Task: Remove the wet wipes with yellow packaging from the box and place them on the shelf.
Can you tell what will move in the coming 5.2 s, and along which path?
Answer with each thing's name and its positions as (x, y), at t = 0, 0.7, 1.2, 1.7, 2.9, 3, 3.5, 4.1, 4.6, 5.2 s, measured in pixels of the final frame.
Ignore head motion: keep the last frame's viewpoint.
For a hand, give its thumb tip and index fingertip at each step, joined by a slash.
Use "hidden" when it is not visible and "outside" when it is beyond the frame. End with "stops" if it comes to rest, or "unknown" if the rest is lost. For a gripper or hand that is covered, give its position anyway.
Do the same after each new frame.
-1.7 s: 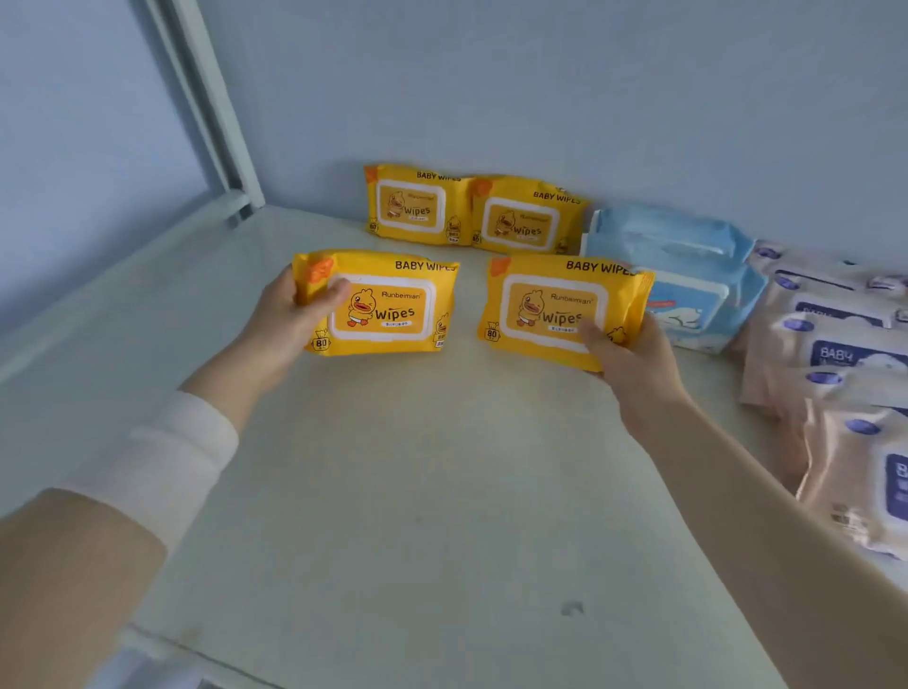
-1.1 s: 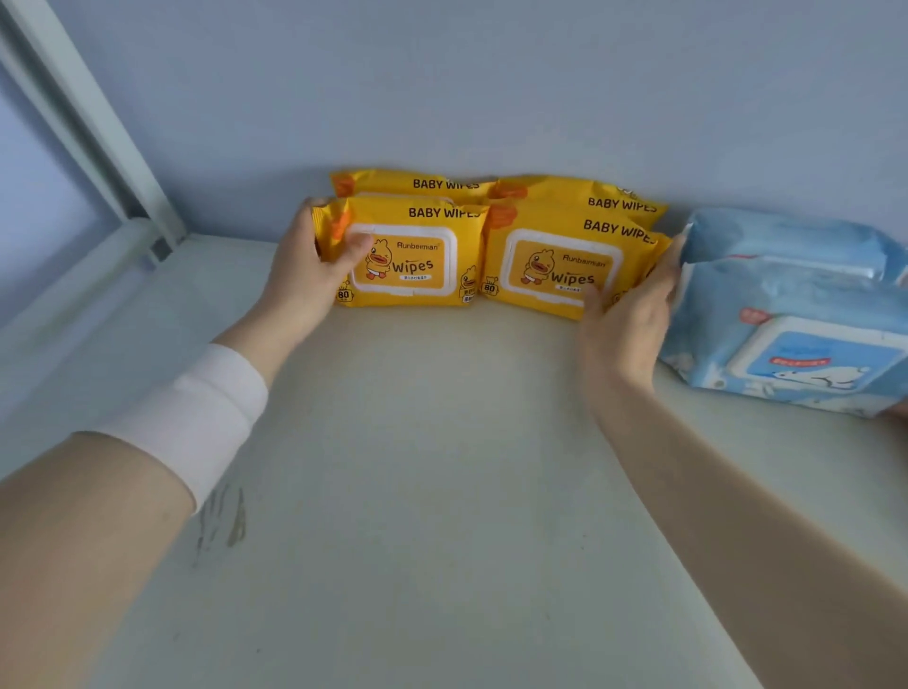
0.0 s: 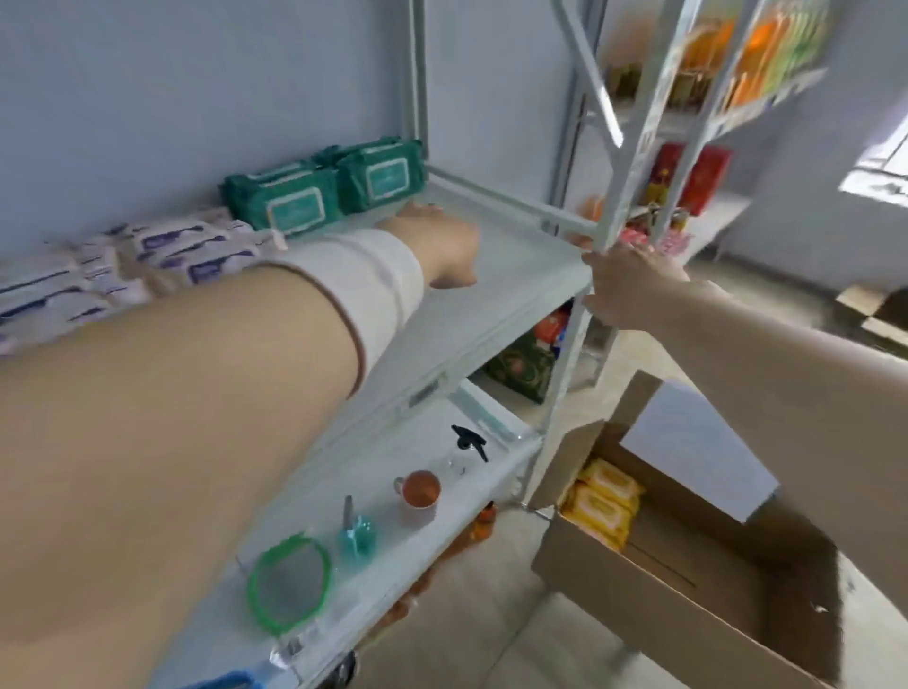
yellow baby wipes pack: (613, 483) (613, 483) (616, 488) (628, 499) (450, 458) (303, 499) outside outside outside outside
yellow baby wipes pack: (599, 510) (599, 510) (606, 517) (616, 518) (566, 487) (490, 489) outside outside outside outside
left hand: (474, 267)/(466, 238) (635, 474)/(616, 457) (617, 481)/(589, 460) (637, 491)/(607, 478) (412, 443)/(396, 432) (253, 488)/(230, 473) outside outside outside outside
right hand: (584, 288)/(587, 254) (648, 518)/(666, 519) (603, 517)/(616, 536) (610, 514)/(614, 520) (621, 500)/(578, 482) (539, 511)/(501, 483) outside outside outside outside

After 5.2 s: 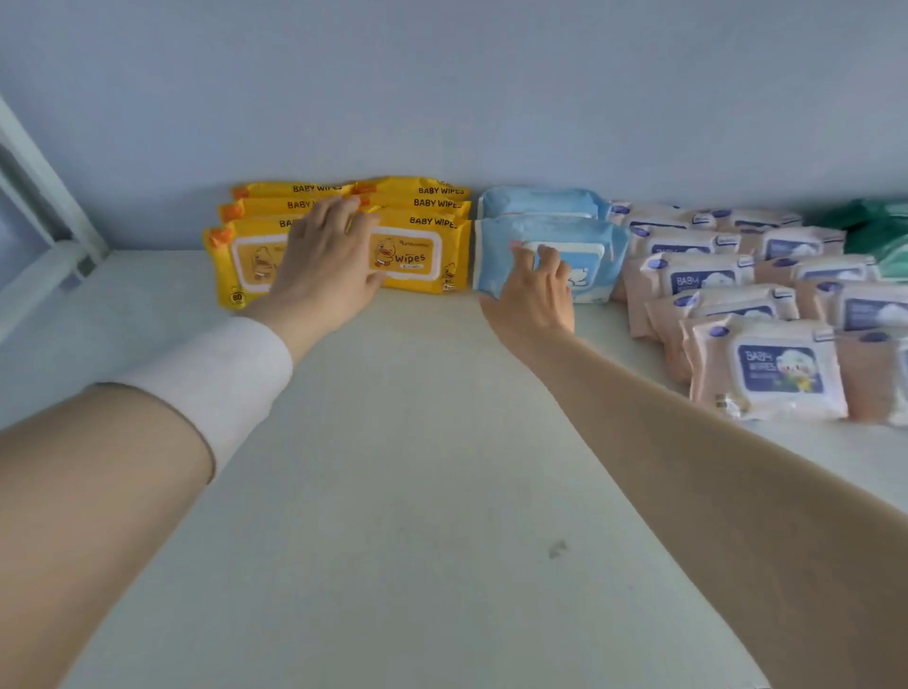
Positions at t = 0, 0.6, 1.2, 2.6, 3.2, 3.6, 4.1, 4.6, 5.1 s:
yellow baby wipes pack: hidden outside outside outside outside outside outside outside (306, 417)
yellow baby wipes pack: outside outside outside outside outside outside outside outside (513, 378)
left hand: (382, 268)/(369, 206) outside outside outside outside outside outside outside (263, 405)/(256, 379)
right hand: (496, 286)/(523, 239) outside outside outside outside outside outside unknown

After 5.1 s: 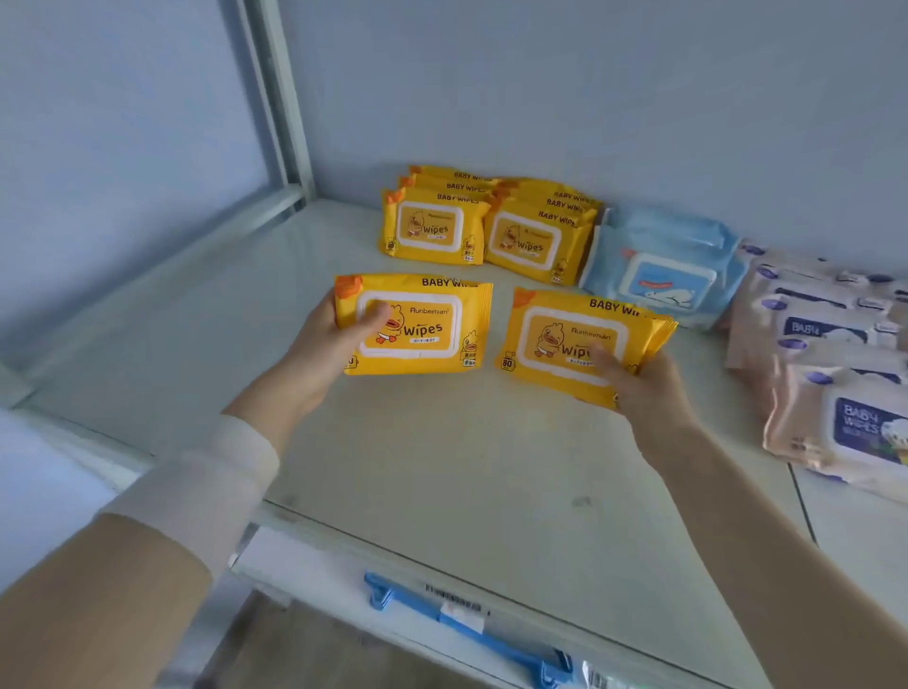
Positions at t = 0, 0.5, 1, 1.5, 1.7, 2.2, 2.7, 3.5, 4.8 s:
yellow baby wipes pack: (414, 325) (419, 242) (421, 215) stops
yellow baby wipes pack: (582, 347) (532, 265) (539, 244) stops
left hand: (389, 306)/(390, 289) (411, 236)/(401, 223) (486, 260)/(494, 202) outside outside outside outside outside outside
right hand: (586, 344)/(592, 326) (533, 273)/(569, 266) (591, 288)/(628, 242) outside outside unknown

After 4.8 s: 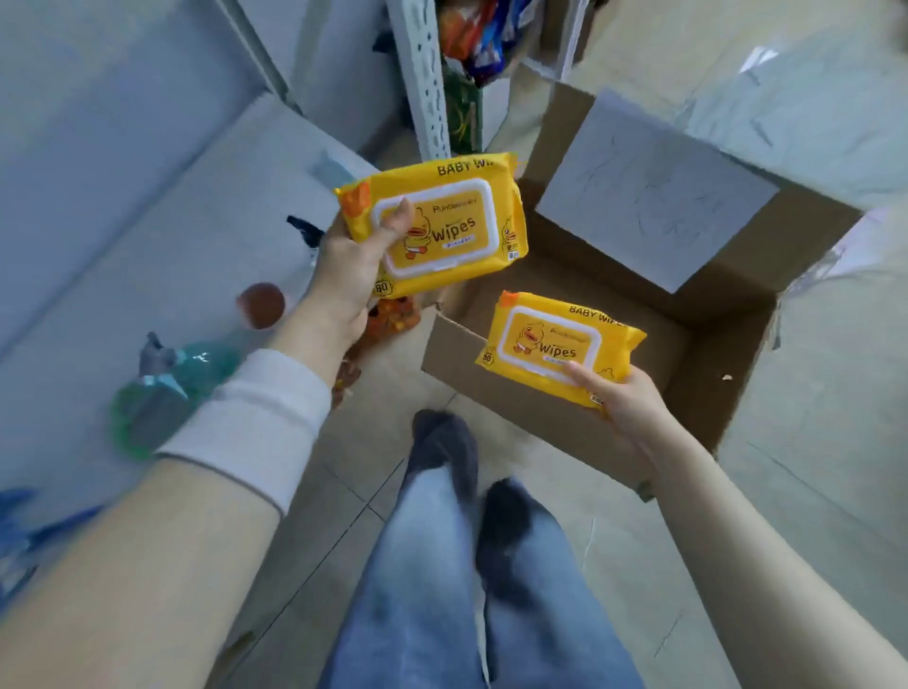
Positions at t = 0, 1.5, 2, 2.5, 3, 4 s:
yellow baby wipes pack: (558, 348) outside outside outside stops
right hand: (568, 364)/(568, 353) outside outside unknown

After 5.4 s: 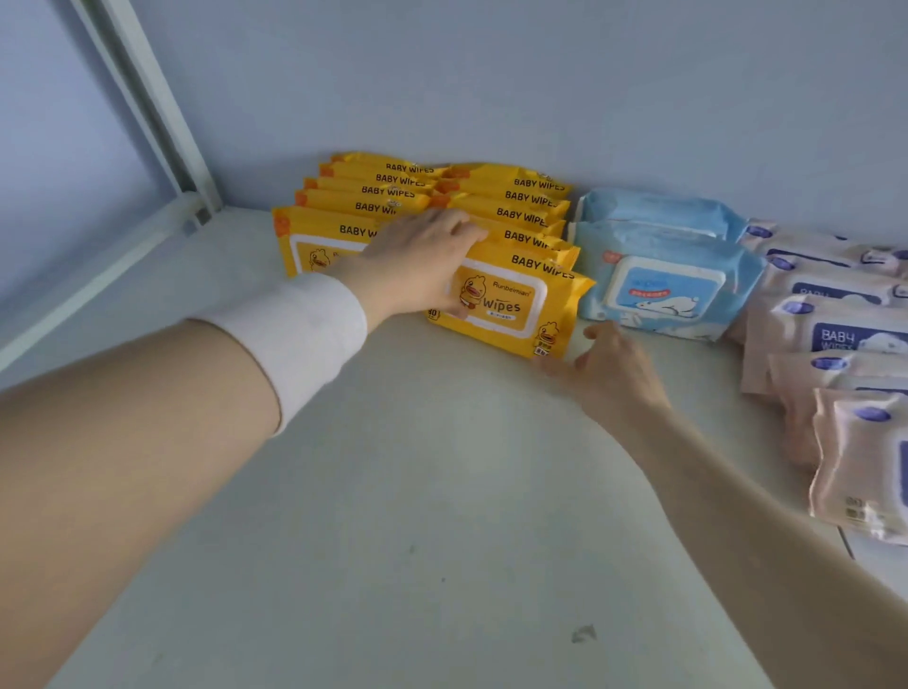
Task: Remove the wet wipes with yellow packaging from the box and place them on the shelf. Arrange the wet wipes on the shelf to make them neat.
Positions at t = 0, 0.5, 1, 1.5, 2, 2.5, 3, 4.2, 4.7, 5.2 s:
yellow baby wipes pack: (502, 300) (490, 285) (492, 280) (492, 278) (491, 276) (527, 244) stops
light blue wipes pack: (664, 284) (664, 284) (664, 284) (664, 284) (664, 284) (664, 284) (664, 284) (653, 270) (649, 253) (645, 235)
left hand: (468, 314)/(484, 223) (453, 303)/(466, 200) (460, 283)/(474, 196) (455, 270)/(468, 201) (453, 273)/(463, 211) (573, 318)/(579, 273) (628, 317)/(613, 278) (633, 276)/(622, 214) (865, 390)/(803, 314) (853, 325)/(819, 274)
right hand: (533, 356)/(583, 336) (511, 306)/(552, 296) (513, 298)/(551, 293) (515, 293)/(542, 299) (512, 292)/(549, 291) (681, 355)/(695, 315) (752, 346)/(774, 320) (716, 289)/(745, 289) unknown

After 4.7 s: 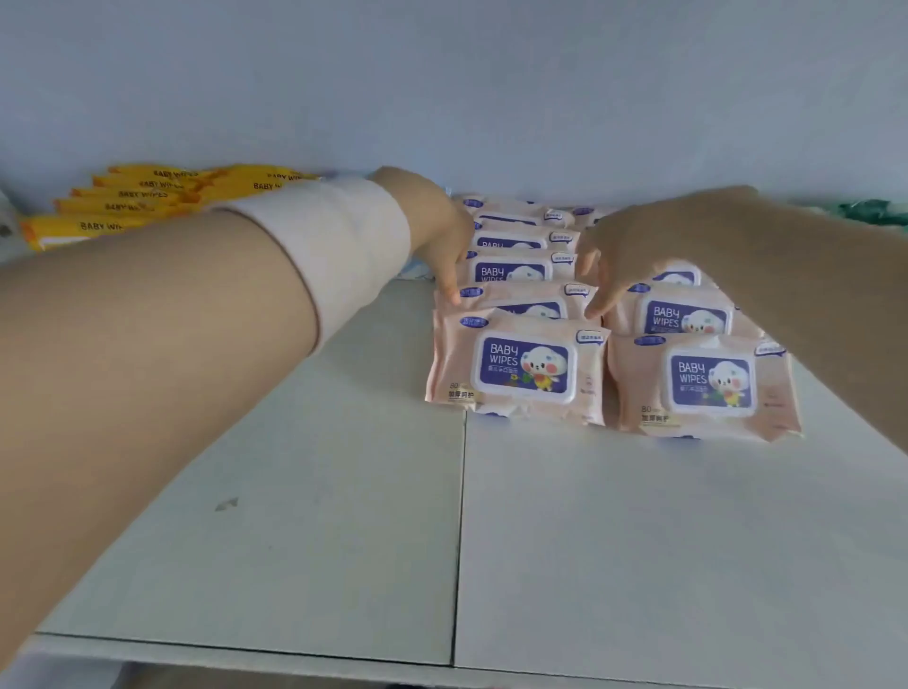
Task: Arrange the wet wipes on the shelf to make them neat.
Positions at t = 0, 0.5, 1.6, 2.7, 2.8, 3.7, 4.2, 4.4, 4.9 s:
pink baby wipes pack: (514, 212) (514, 212) (513, 217) (510, 209) (510, 208) (517, 188) stops
pink baby wipes pack: (516, 236) (516, 236) (516, 236) (516, 236) (516, 236) (515, 212) (517, 200) stops
pink baby wipes pack: (511, 270) (511, 270) (502, 278) (502, 278) (502, 278) (508, 261) (500, 245) (500, 247) (505, 241)
left hand: (461, 303)/(449, 256) (479, 260)/(472, 227) (512, 199)/(504, 197) (511, 204)/(506, 181) (511, 206)/(509, 183) (503, 215)/(495, 197) (489, 258)/(512, 185) (477, 256)/(499, 181) (477, 254)/(491, 179)

